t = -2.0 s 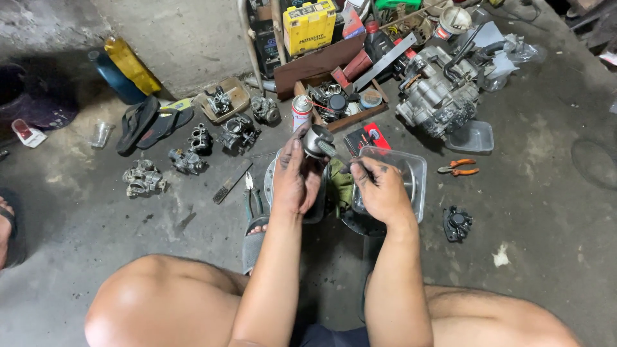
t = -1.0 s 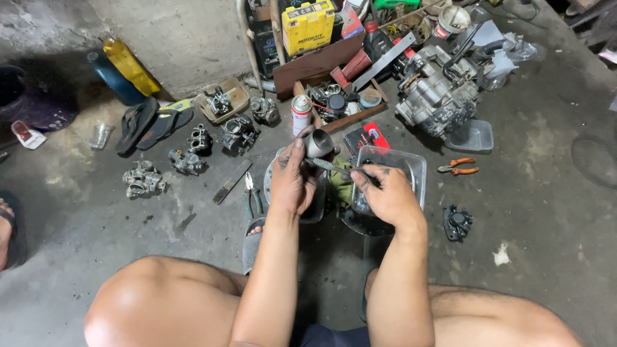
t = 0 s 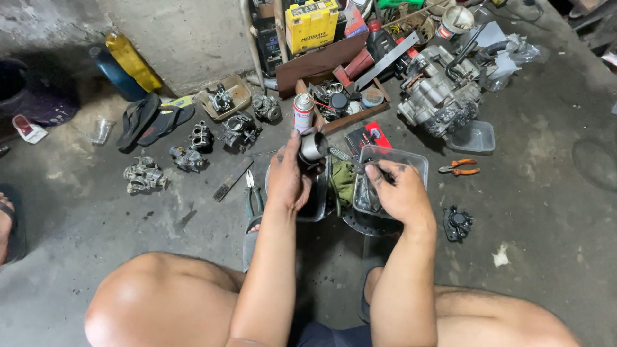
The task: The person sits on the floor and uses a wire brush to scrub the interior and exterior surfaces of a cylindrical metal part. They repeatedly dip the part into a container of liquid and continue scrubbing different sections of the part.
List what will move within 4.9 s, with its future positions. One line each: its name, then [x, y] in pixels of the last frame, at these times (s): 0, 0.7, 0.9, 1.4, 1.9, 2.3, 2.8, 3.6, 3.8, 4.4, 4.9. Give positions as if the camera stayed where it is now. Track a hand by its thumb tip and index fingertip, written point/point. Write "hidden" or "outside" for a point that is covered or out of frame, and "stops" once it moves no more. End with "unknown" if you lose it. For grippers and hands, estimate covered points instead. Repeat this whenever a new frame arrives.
cylindrical metal sleeve: [312, 148] [322, 155] [319, 159] [319, 158] [294, 143] [280, 142] [273, 144] [282, 147] [283, 147] [286, 148] [292, 146]
small scrubbing brush: [362, 165] [354, 167] [351, 177] [352, 165] [330, 185] [312, 180] [300, 185] [310, 176] [311, 173] [312, 180] [344, 163]
left hand: [295, 128]/[308, 141] [315, 142]/[317, 141] [314, 144]/[317, 142] [318, 143]/[313, 137] [285, 133]/[280, 127] [267, 138]/[268, 130] [258, 139]/[258, 129] [269, 138]/[268, 132] [271, 138]/[269, 132] [273, 140]/[273, 134] [279, 139]/[281, 132]
right hand: [373, 168]/[370, 176] [360, 169]/[361, 172] [356, 179]/[355, 189] [355, 169]/[363, 167] [340, 190]/[343, 183] [316, 181]/[322, 182] [304, 195]/[317, 194] [318, 182]/[327, 179] [319, 179]/[327, 175] [315, 183]/[324, 177] [354, 174]/[354, 169]

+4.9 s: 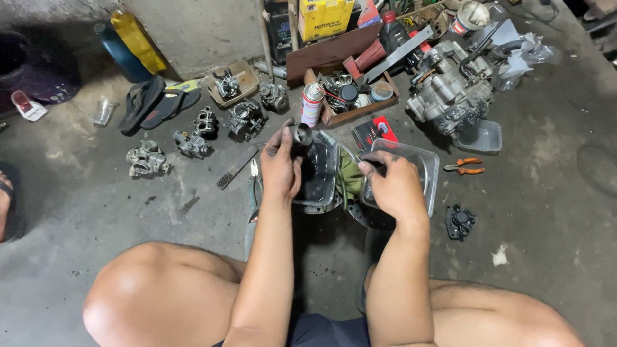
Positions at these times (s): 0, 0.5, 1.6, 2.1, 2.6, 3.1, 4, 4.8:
cylindrical metal sleeve: [301, 136] [321, 142] [322, 143] [322, 144] [325, 145] [319, 142] [327, 144] [315, 139]
small scrubbing brush: [353, 156] [353, 160] [366, 155] [363, 151] [360, 149] [366, 152] [350, 155] [355, 159]
left hand: [289, 128]/[290, 121] [323, 136]/[315, 123] [329, 140]/[325, 125] [313, 134]/[318, 122] [325, 142]/[320, 130] [318, 140]/[312, 119] [309, 135]/[320, 126] [295, 134]/[309, 119]
right hand: [363, 168]/[362, 163] [358, 166]/[358, 161] [380, 170]/[379, 162] [375, 163]/[375, 155] [368, 161]/[368, 154] [377, 163]/[378, 156] [360, 164]/[361, 155] [366, 170]/[365, 160]

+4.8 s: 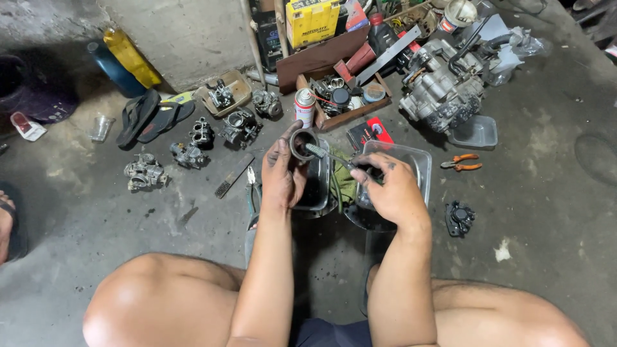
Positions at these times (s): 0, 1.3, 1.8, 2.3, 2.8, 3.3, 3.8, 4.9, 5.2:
cylindrical metal sleeve: [304, 145] [318, 154] [319, 151] [314, 151] [312, 152] [317, 150] [324, 156] [311, 144] [309, 142]
small scrubbing brush: [344, 163] [348, 171] [354, 161] [349, 169] [354, 155] [358, 156] [352, 158] [350, 163] [342, 159]
left hand: [283, 141]/[297, 125] [319, 150]/[321, 132] [306, 140]/[316, 132] [306, 139]/[310, 129] [313, 146]/[313, 127] [318, 151]/[306, 132] [323, 154]/[314, 134] [287, 140]/[305, 124] [285, 140]/[302, 117]
right hand: [355, 173]/[354, 163] [356, 179]/[353, 175] [357, 167]/[360, 156] [361, 177]/[358, 172] [366, 164]/[365, 158] [369, 165]/[369, 159] [361, 169]/[360, 161] [359, 172]/[358, 163] [354, 168]/[354, 159]

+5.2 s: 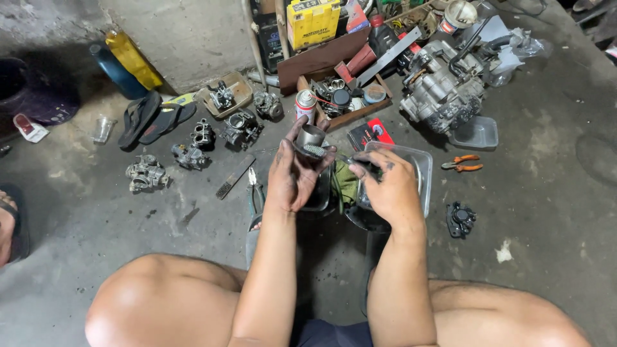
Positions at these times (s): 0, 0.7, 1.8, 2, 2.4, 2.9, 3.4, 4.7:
cylindrical metal sleeve: [309, 142] [320, 149] [324, 151] [314, 147] [312, 151] [314, 156] [317, 157] [316, 145]
small scrubbing brush: [342, 159] [354, 166] [356, 158] [360, 154] [354, 157] [359, 156] [356, 154] [362, 157]
left hand: [285, 140]/[302, 117] [306, 145]/[315, 125] [315, 145]/[323, 128] [300, 138]/[307, 132] [299, 131]/[316, 132] [295, 140]/[309, 145] [297, 141]/[310, 140] [294, 141]/[307, 128]
right hand: [354, 167]/[354, 159] [360, 172]/[359, 166] [364, 170]/[365, 161] [363, 162]/[368, 150] [363, 166]/[365, 159] [364, 164]/[368, 157] [361, 164]/[364, 155] [368, 165]/[371, 157]

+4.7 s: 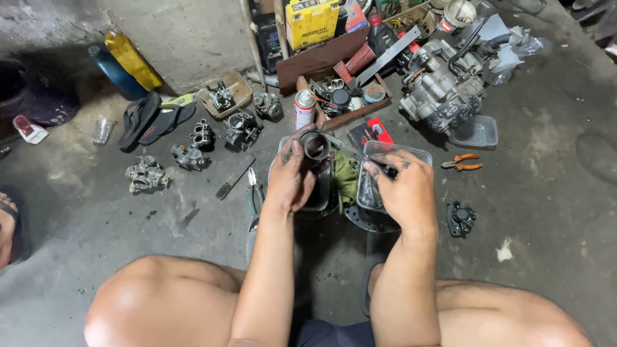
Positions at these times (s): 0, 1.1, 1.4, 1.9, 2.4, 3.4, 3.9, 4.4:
cylindrical metal sleeve: [315, 146] [309, 146] [309, 145] [313, 146] [312, 157] [314, 152] [313, 150] [302, 145]
small scrubbing brush: [362, 157] [361, 161] [357, 157] [343, 169] [357, 173] [347, 171] [344, 168] [352, 162]
left hand: [293, 142]/[305, 128] [291, 141]/[306, 130] [289, 141]/[300, 134] [293, 136]/[307, 136] [299, 134]/[311, 149] [290, 130]/[317, 141] [275, 134]/[305, 131] [271, 133]/[288, 131]
right hand: [367, 165]/[370, 157] [367, 170]/[369, 163] [362, 166]/[367, 160] [351, 175]/[353, 165] [368, 178]/[366, 170] [356, 179]/[359, 170] [352, 176]/[355, 168] [363, 172]/[366, 162]

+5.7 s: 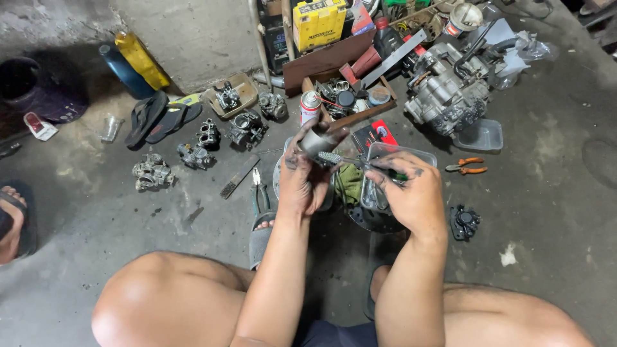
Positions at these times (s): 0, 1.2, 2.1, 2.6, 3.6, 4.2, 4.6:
cylindrical metal sleeve: [314, 142] [325, 142] [327, 144] [326, 143] [326, 144] [331, 142] [325, 138]
left hand: [299, 158]/[312, 120] [338, 166]/[319, 122] [341, 165]/[320, 124] [341, 164]/[320, 124] [339, 162]/[320, 125] [340, 161]/[319, 123] [316, 146]/[309, 117]

